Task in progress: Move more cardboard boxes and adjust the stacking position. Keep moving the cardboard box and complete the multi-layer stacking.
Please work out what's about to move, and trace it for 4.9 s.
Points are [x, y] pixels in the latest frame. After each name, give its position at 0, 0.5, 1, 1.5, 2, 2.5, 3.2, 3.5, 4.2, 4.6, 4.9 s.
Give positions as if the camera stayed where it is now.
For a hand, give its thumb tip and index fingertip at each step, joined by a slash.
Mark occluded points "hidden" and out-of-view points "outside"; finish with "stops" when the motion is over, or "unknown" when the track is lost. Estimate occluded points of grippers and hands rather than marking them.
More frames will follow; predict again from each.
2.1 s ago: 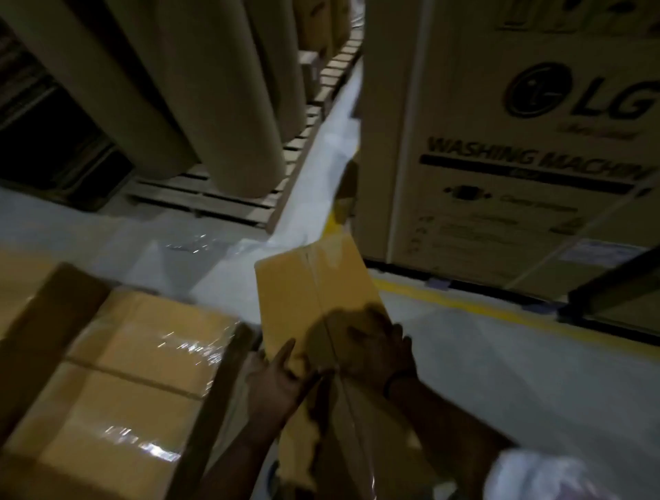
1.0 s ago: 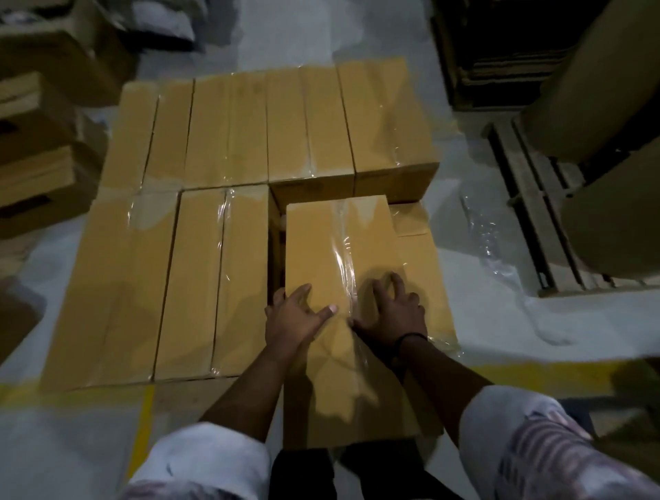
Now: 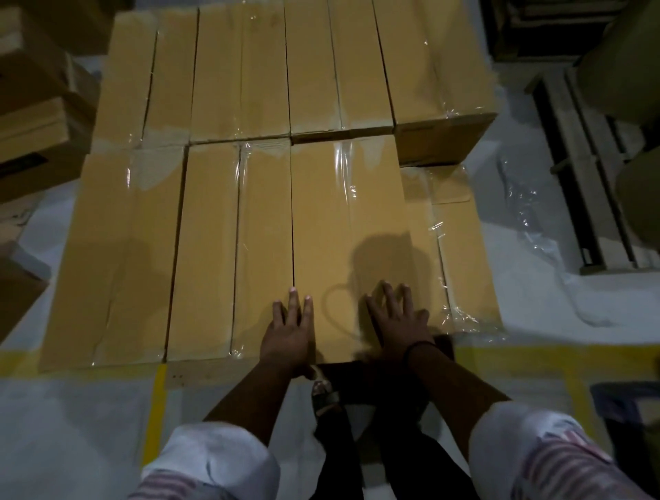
taped brown cardboard box: [353, 242] [355, 240] [353, 233] [352, 233] [349, 228] [349, 228] [349, 228] [349, 228] hidden hidden hidden
left hand: [315, 372]/[305, 295] [306, 368]/[306, 297] [303, 356]/[304, 288] [303, 350]/[306, 292] [307, 381]/[305, 359] [275, 433]/[264, 408] outside outside outside outside outside
right hand: [362, 357]/[370, 294] [378, 357]/[376, 309] [378, 346]/[372, 301] [380, 345]/[371, 302] [364, 343]/[367, 305] [313, 397]/[307, 353] outside outside outside outside outside

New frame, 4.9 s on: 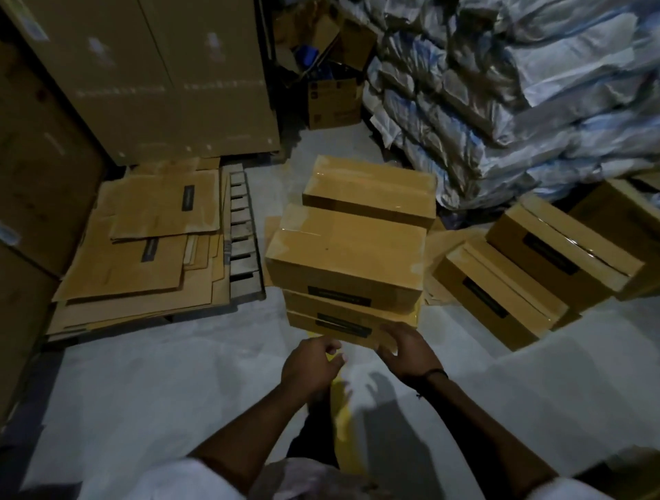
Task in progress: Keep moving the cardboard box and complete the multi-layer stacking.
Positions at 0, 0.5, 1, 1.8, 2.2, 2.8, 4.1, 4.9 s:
taped cardboard box with dark spot: [348, 258] [344, 256] [349, 270] [341, 274] [335, 256] [305, 226] [479, 441] outside
left hand: [347, 349]/[342, 341] [350, 257]/[340, 253] [337, 248]/[338, 254] [358, 244]/[337, 258] [342, 205]/[313, 225] [307, 180]/[269, 179] outside/[489, 400] unknown
right hand: [375, 339]/[379, 321] [370, 233]/[366, 224] [360, 220]/[352, 213] [367, 235]/[351, 224] [343, 207]/[333, 198] [310, 183]/[317, 172] outside unknown

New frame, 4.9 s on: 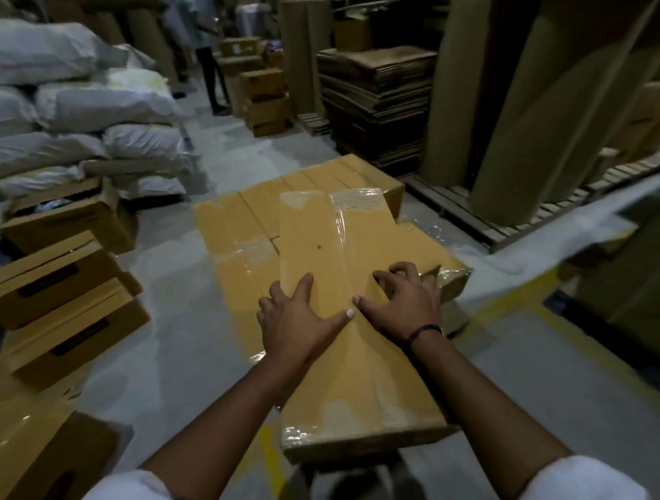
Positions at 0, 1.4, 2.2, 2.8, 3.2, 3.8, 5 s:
taped cardboard box with dark spot: [353, 309] [492, 216] [432, 226] [428, 236] [431, 233] [427, 233] [419, 227]
left hand: [353, 307]/[307, 274] [516, 182]/[481, 179] [453, 204]/[428, 206] [464, 244]/[436, 235] [471, 269]/[453, 249] [458, 269]/[444, 247] [446, 259]/[434, 247]
right hand: [357, 297]/[375, 276] [515, 184]/[520, 179] [454, 206]/[451, 201] [468, 233]/[454, 226] [499, 253]/[484, 244] [494, 250]/[484, 245] [482, 244]/[472, 242]

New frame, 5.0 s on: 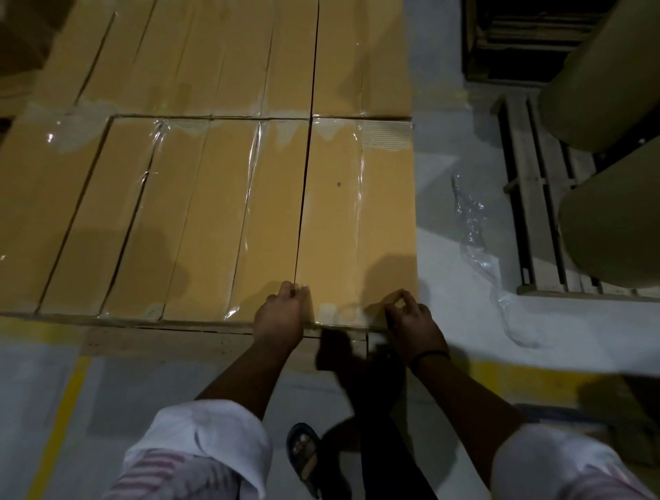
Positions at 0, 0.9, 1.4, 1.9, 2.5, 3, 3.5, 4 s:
taped cardboard box with dark spot: [359, 219] [350, 218] [350, 218] [350, 218] [350, 218] [350, 218] [341, 231] [343, 239]
left hand: [295, 323]/[302, 285] [289, 490]/[282, 444] [365, 432]/[354, 391] [479, 283]/[461, 259] [453, 170]/[443, 167] [424, 114]/[414, 114] [419, 113]/[407, 116] [416, 114]/[393, 109]
right hand: [398, 333]/[391, 315] [389, 452]/[385, 408] [445, 379]/[449, 345] [546, 265]/[541, 245] [508, 133]/[499, 131] [456, 75]/[454, 75] [419, 92]/[420, 98] [403, 106]/[400, 113]

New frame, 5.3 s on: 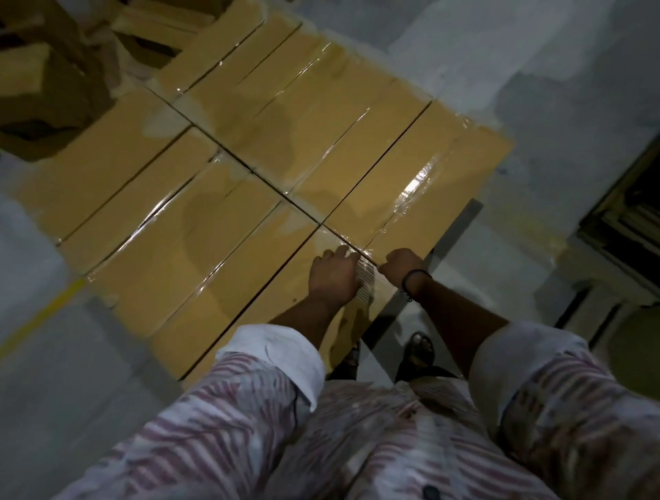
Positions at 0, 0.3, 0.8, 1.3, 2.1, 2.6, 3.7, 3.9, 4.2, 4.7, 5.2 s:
taped cardboard box with dark spot: [289, 304] [322, 311] stops
left hand: [358, 281]/[354, 254] [360, 266]/[358, 242] [428, 236]/[428, 210] [532, 157]/[519, 138] [512, 41]/[490, 41] outside outside outside outside outside outside
right hand: [382, 267]/[388, 269] [388, 256]/[397, 253] [452, 227]/[460, 214] [567, 160]/[564, 152] [563, 9]/[550, 1] outside outside outside outside outside outside

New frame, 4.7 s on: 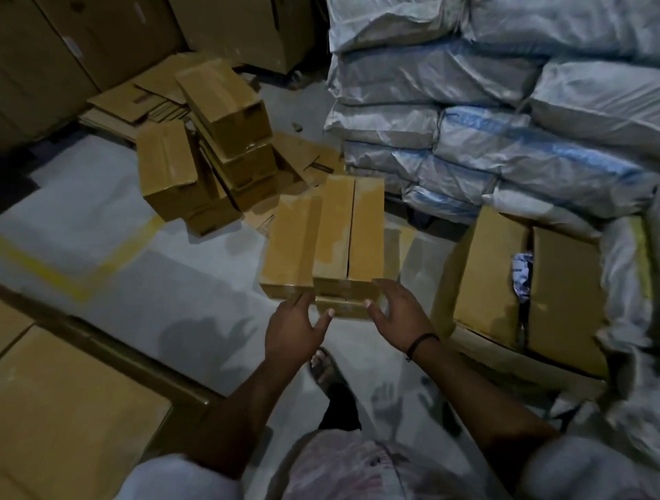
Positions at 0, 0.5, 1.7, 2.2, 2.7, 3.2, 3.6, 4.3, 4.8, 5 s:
cardboard box with loosely taped seam: [350, 233] [350, 233] [352, 233] [317, 211] [254, 213] [183, 346] [109, 431] [34, 438] [23, 403] [28, 397]
left hand: [331, 308]/[316, 293] [324, 222]/[316, 215] [349, 218]/[330, 206] [312, 193]/[285, 178] [245, 210]/[190, 198] [159, 351]/[63, 382] [55, 454]/outside outside outside outside
right hand: [367, 299]/[374, 279] [360, 226]/[368, 220] [351, 220]/[365, 206] [311, 191]/[326, 178] [250, 211]/[256, 184] [163, 355]/[168, 313] [55, 460]/[72, 407] outside outside [6, 406]/outside

